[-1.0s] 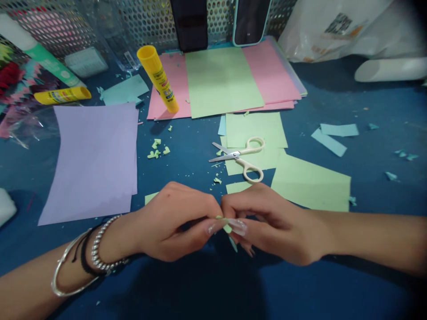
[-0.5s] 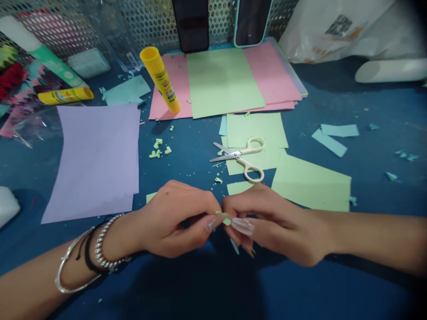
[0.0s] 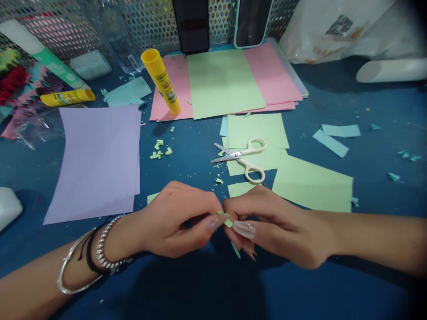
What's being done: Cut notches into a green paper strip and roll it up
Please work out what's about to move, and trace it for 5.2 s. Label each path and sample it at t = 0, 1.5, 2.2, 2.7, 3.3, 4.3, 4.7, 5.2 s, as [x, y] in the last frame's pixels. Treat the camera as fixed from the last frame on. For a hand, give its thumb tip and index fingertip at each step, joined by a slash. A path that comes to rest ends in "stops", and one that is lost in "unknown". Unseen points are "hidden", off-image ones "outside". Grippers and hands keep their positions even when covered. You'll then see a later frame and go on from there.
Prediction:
notched green paper strip: [227, 221] [227, 223] [225, 214] [214, 206] [221, 203] [227, 207] [228, 205] [219, 193]
left hand: [217, 218]/[213, 234] [217, 221]/[211, 235] [219, 218]/[213, 230] [225, 206]/[216, 221] [224, 194]/[215, 216] [230, 210]/[217, 226] [231, 222]/[223, 217] [222, 194]/[219, 211]
right hand: [238, 230]/[244, 252] [238, 230]/[243, 253] [232, 227]/[242, 252] [231, 222]/[242, 235] [233, 218]/[239, 206] [221, 227]/[235, 213] [224, 218]/[238, 207] [234, 198]/[233, 200]

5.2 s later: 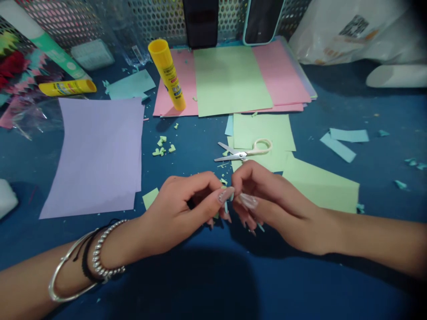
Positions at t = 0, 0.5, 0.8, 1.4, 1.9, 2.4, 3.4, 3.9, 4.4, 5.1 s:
notched green paper strip: [225, 194] [227, 203] [227, 204] [223, 205] [220, 195] [217, 195] [217, 192] stops
left hand: [229, 195]/[224, 212] [240, 228]/[220, 220] [235, 213]/[219, 222] [223, 208]/[212, 219] [226, 199]/[215, 217] [221, 189]/[230, 200] [225, 189]/[233, 196] [223, 186]/[232, 196] [227, 187]/[233, 198] [226, 192]/[230, 201]
right hand: [241, 200]/[240, 202] [239, 203]/[251, 222] [241, 208]/[251, 224] [239, 201]/[243, 219] [240, 202]/[234, 207] [242, 188]/[244, 196] [247, 180]/[247, 189] [243, 182]/[243, 190] [246, 182]/[240, 177] [243, 187]/[238, 183]

